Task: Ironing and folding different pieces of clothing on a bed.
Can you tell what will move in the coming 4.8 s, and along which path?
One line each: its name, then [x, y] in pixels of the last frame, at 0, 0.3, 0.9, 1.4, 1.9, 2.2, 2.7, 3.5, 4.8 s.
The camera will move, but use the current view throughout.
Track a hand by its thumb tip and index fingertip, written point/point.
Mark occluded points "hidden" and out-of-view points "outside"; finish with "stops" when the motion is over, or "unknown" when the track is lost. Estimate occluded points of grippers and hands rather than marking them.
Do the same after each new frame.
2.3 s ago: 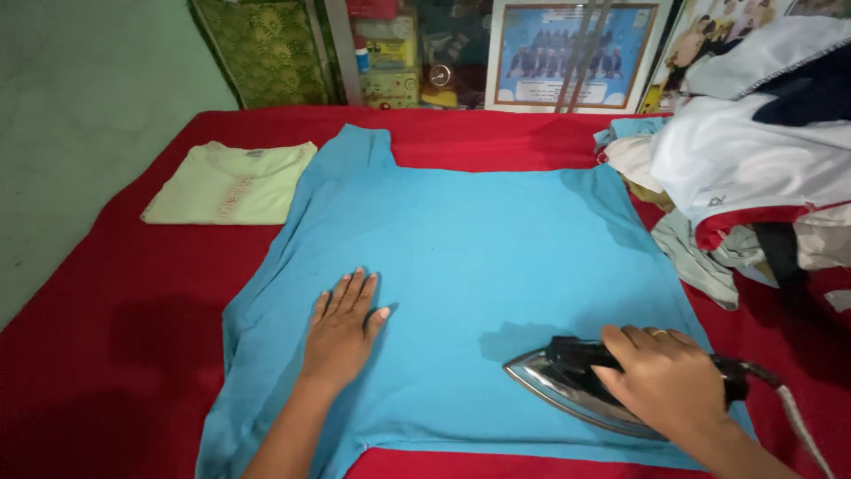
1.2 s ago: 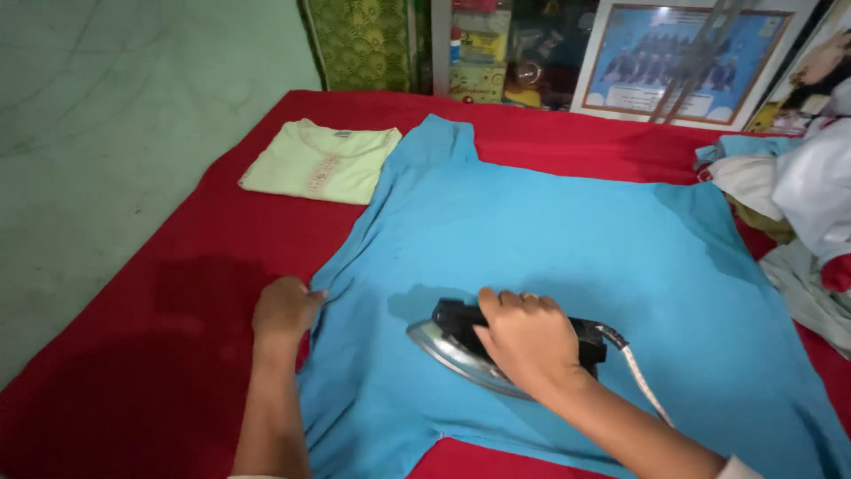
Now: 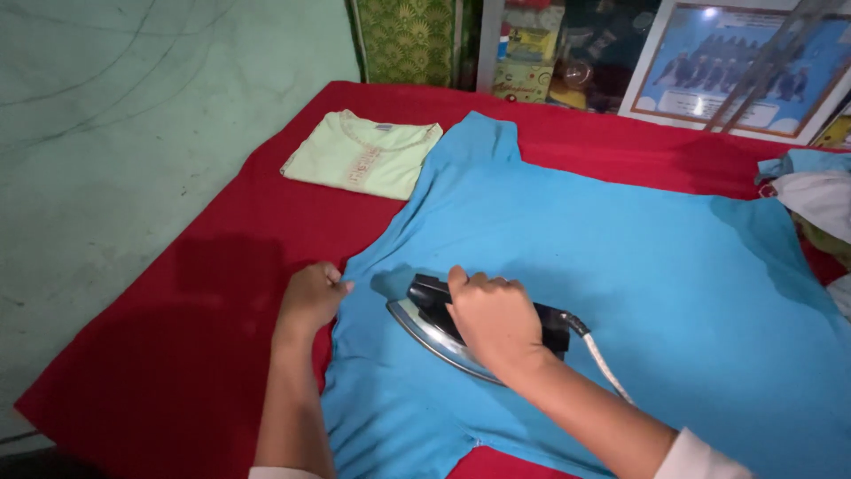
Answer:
black and chrome clothes iron: [475, 329] [435, 315] [563, 314] [721, 321] [613, 303] [526, 274] [525, 254] [742, 257] [733, 246]
blue T-shirt: [572, 309] [573, 310] [581, 317] [574, 315] [574, 312] [563, 305] [557, 302] [546, 308] [546, 308]
left hand: [350, 285]/[334, 286] [341, 279]/[330, 285] [337, 280]/[323, 288] [338, 279]/[326, 285] [409, 238]/[382, 226] [394, 217]/[377, 216] [374, 209]/[368, 207] [418, 207]/[408, 189] [460, 233]/[444, 205]
right hand: [449, 309]/[464, 292] [414, 294]/[426, 279] [541, 293]/[560, 271] [700, 286]/[729, 272] [596, 287]/[612, 259] [508, 255]/[522, 232] [512, 236]/[527, 214] [729, 221]/[755, 212] [752, 192]/[756, 200]

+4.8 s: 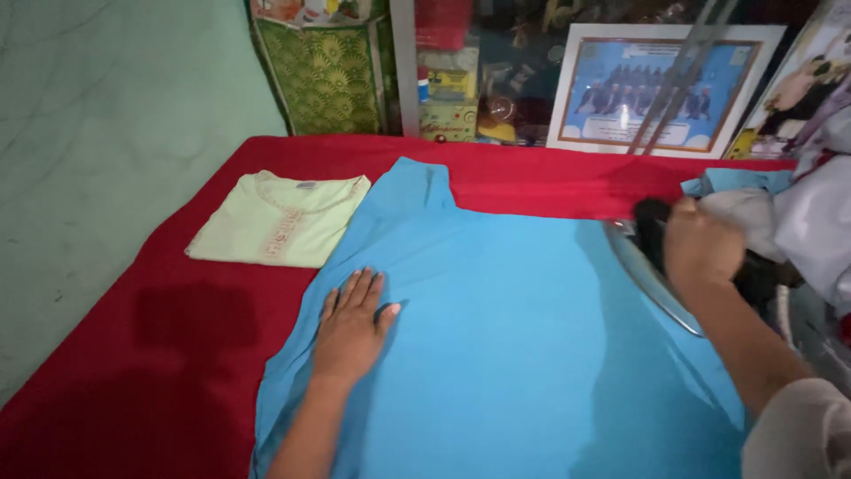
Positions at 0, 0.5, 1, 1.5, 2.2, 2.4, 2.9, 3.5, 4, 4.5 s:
black and chrome clothes iron: [678, 270] [715, 283] [534, 296] [484, 320] stops
blue T-shirt: [512, 353] [512, 353] [512, 353] [512, 353] [512, 353] [512, 353] [526, 362] [537, 367] [531, 360] [522, 364]
right hand: [684, 216]/[689, 222] [712, 237]/[728, 235] [513, 276]/[524, 250] [543, 267]/[545, 248] [628, 270]/[632, 270] [634, 270]/[636, 269] [786, 304]/[780, 298] outside [836, 386]/outside [836, 399]/outside

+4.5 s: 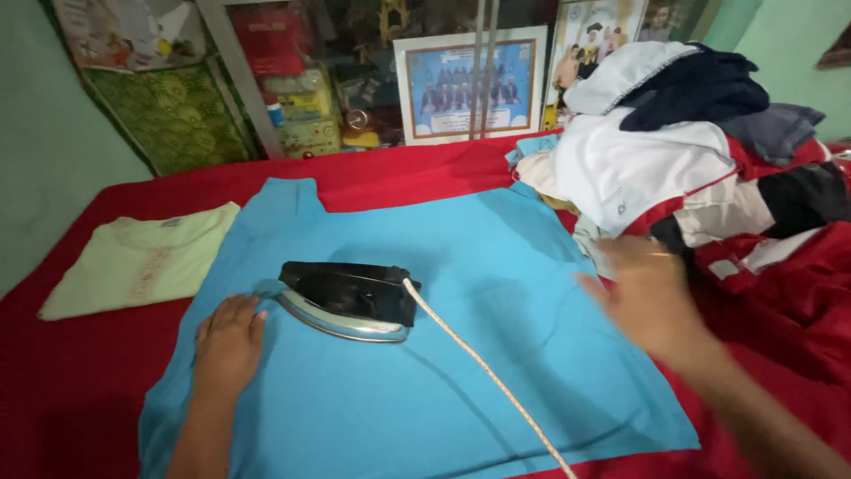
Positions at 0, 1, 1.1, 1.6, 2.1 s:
black and chrome clothes iron: [347, 301] [468, 311] [505, 309] [592, 287] [546, 233]
right hand: [580, 281]/[597, 248] [457, 288]/[482, 278] [497, 285]/[524, 279] [588, 259]/[618, 261] [542, 206]/[567, 208]

